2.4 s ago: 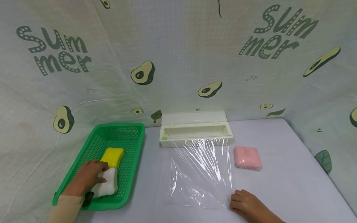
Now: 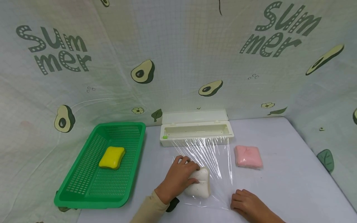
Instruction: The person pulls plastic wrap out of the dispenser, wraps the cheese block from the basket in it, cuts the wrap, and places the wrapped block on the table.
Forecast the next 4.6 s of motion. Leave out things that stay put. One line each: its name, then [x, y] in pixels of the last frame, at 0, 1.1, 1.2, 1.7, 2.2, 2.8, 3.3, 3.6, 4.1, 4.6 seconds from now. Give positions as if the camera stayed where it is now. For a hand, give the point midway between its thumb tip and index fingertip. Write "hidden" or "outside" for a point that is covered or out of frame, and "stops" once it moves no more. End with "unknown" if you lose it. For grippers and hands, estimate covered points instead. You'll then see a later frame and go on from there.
white cheese block: [197, 182] [201, 182] [200, 179] [200, 179] [200, 179] [200, 179] [200, 178] [201, 177] [200, 171] [201, 159]
clear plastic wrap sheet: [202, 173] [202, 173] [202, 173] [201, 173] [200, 170] [199, 169] [200, 168] [200, 168] [200, 163] [199, 156]
left hand: [200, 179] [193, 180] [189, 188] [177, 207] [175, 198] [176, 192] [192, 192] [195, 188] [197, 175] [198, 168]
right hand: [234, 214] [233, 213] [233, 213] [233, 213] [234, 198] [232, 188] [213, 191] [209, 187] [209, 173] [208, 155]

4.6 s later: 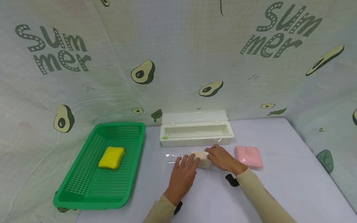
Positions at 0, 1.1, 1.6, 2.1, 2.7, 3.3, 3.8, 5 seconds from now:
white cheese block: [201, 160] [198, 152] stops
left hand: [198, 169] [197, 153] [170, 138] [165, 138] stops
right hand: [208, 155] [203, 148] [202, 148] [202, 149] [202, 149] [183, 144] [165, 139] [173, 139]

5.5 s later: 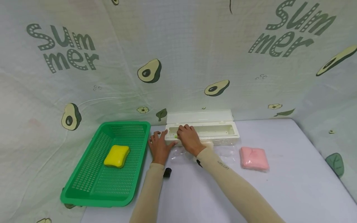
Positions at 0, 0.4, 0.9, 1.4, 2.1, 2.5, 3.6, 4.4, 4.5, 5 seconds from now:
small green slide cutter: [177, 137] [191, 136] [193, 136] [200, 136] [216, 135] [224, 135] hidden hidden hidden [235, 134]
left hand: [172, 137] [172, 137] [171, 137] [171, 137] [172, 137] [171, 137] [173, 138] [185, 148] [185, 148] [182, 151]
right hand: [179, 138] [191, 138] [195, 138] [202, 138] [219, 137] [228, 136] [227, 140] [223, 145] stops

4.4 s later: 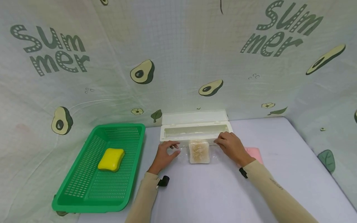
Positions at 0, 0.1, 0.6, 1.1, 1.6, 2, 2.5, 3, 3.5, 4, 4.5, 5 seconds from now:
white cheese block: [199, 152] [199, 152] [199, 152] [199, 154] [196, 165] [197, 169] [197, 168] [197, 169] [196, 169] [196, 169] [196, 168] [199, 175]
clear plastic wrap sheet: [199, 152] [199, 152] [199, 153] [199, 154] [200, 169] [198, 176] [197, 174] [196, 167] [196, 167] [196, 166] [196, 166] [197, 172]
left hand: [180, 149] [180, 149] [177, 152] [185, 156] [187, 157] [188, 160] [193, 188] [192, 178] [190, 172] [190, 171] [193, 179] [196, 187]
right hand: [218, 144] [218, 144] [218, 146] [207, 148] [208, 165] [212, 176] [207, 190] [206, 177] [206, 169] [205, 169] [203, 175] [205, 184]

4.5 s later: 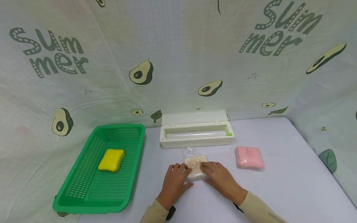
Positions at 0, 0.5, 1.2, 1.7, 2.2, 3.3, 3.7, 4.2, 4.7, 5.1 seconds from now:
white cheese block: [196, 168] [199, 175] [199, 176] [199, 177] [199, 176] [201, 181] [202, 180] [203, 177] [202, 176] [213, 178]
clear plastic wrap sheet: [196, 166] [198, 172] [199, 171] [199, 172] [199, 174] [201, 181] [202, 180] [203, 177] [202, 176] [213, 178]
left hand: [193, 179] [196, 187] [188, 166] [190, 165] [193, 170] [197, 185] [195, 182] [192, 179] [196, 188] [207, 190]
right hand: [203, 175] [205, 184] [205, 163] [203, 165] [203, 163] [209, 182] [209, 171] [206, 163] [211, 181] [223, 186]

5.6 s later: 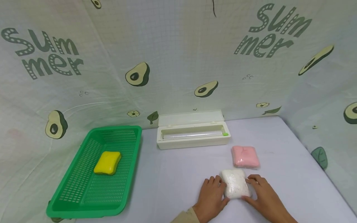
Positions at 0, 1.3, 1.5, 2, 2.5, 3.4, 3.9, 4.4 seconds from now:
white cheese block: [235, 183] [255, 184] stops
clear plastic wrap sheet: [235, 183] [255, 184] stops
left hand: [230, 197] [192, 154] [180, 145] [173, 136] [173, 136] [170, 134] stops
right hand: [246, 193] [238, 156] [227, 147] [212, 134] [209, 133] [209, 132] [209, 133] [204, 134]

